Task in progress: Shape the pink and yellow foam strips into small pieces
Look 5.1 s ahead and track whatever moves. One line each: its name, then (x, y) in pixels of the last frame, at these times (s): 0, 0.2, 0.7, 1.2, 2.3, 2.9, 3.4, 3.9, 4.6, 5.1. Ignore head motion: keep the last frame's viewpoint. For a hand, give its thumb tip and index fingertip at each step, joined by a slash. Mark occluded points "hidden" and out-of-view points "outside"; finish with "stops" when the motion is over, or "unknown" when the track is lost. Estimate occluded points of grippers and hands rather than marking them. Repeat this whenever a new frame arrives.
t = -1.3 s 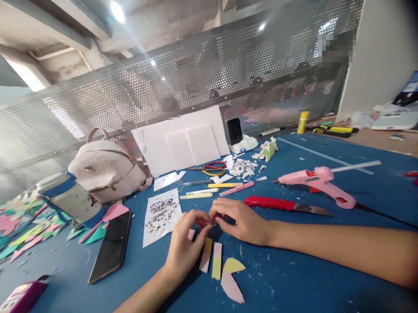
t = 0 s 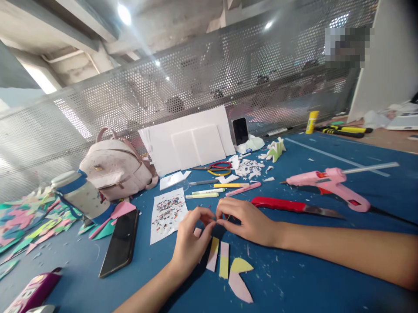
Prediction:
thin clear thread: (216, 221) (216, 220) (216, 221) (216, 220) (213, 217) (211, 212) (211, 212) (210, 212) (214, 213) (214, 213)
left hand: (211, 222)/(214, 221) (211, 221)/(214, 222) (211, 221)/(214, 221) (211, 221)/(213, 221) (206, 216)/(209, 214) (193, 208)/(199, 202) (191, 209)/(193, 211) (193, 209)/(195, 212) (204, 214)/(204, 210) (204, 215)/(204, 206)
right hand: (218, 221)/(220, 223) (217, 220)/(221, 223) (218, 220)/(221, 224) (218, 220)/(220, 223) (220, 216)/(217, 219) (221, 214)/(221, 216) (221, 212)/(221, 216) (221, 213)/(221, 216) (224, 211)/(223, 213) (224, 211)/(224, 214)

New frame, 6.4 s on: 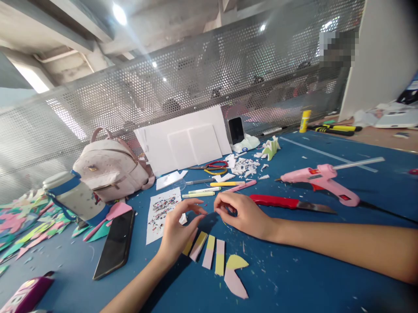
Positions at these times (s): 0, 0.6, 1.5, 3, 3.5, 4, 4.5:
left hand: (203, 215)/(203, 204) (206, 217)/(207, 207) (208, 221)/(210, 212) (202, 214)/(203, 204) (204, 216)/(205, 206) (182, 201)/(187, 199) (183, 204)/(187, 205)
right hand: (219, 210)/(219, 213) (219, 215)/(218, 217) (215, 221)/(216, 218) (218, 205)/(213, 209) (213, 216)/(214, 217) (216, 211)/(217, 214) (216, 212)/(217, 214)

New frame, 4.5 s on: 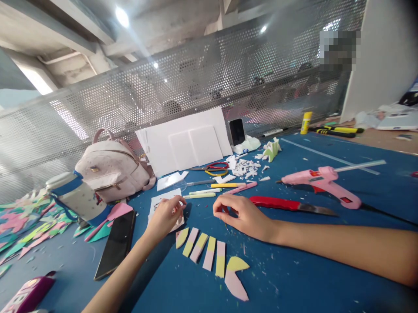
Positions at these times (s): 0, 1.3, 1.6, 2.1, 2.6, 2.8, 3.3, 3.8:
left hand: (184, 205)/(188, 206) (195, 215)/(198, 217) (203, 219)/(205, 222) (202, 219)/(205, 223) (203, 219)/(206, 223) (204, 219)/(205, 216) (204, 221)/(205, 212) (203, 219)/(204, 209)

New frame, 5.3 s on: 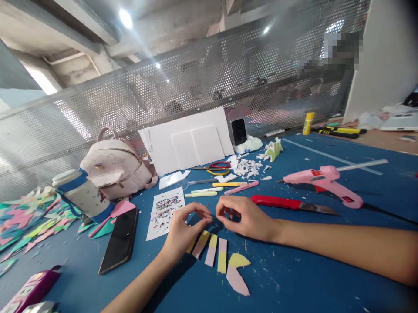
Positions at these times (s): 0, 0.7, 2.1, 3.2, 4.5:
left hand: (210, 218)/(211, 217) (208, 216)/(211, 216) (209, 214)/(207, 209) (210, 214)/(204, 205) (216, 220)/(213, 221)
right hand: (221, 217)/(220, 218) (222, 216)/(220, 217) (222, 212)/(222, 214) (221, 216)/(222, 218) (220, 227)/(218, 225)

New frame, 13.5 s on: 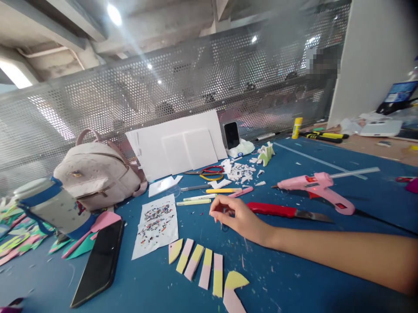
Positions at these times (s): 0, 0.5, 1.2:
thin clear thread: (218, 220) (221, 217) (222, 212)
right hand: (211, 212)/(214, 216) (216, 203)/(218, 208) (218, 198)/(220, 203)

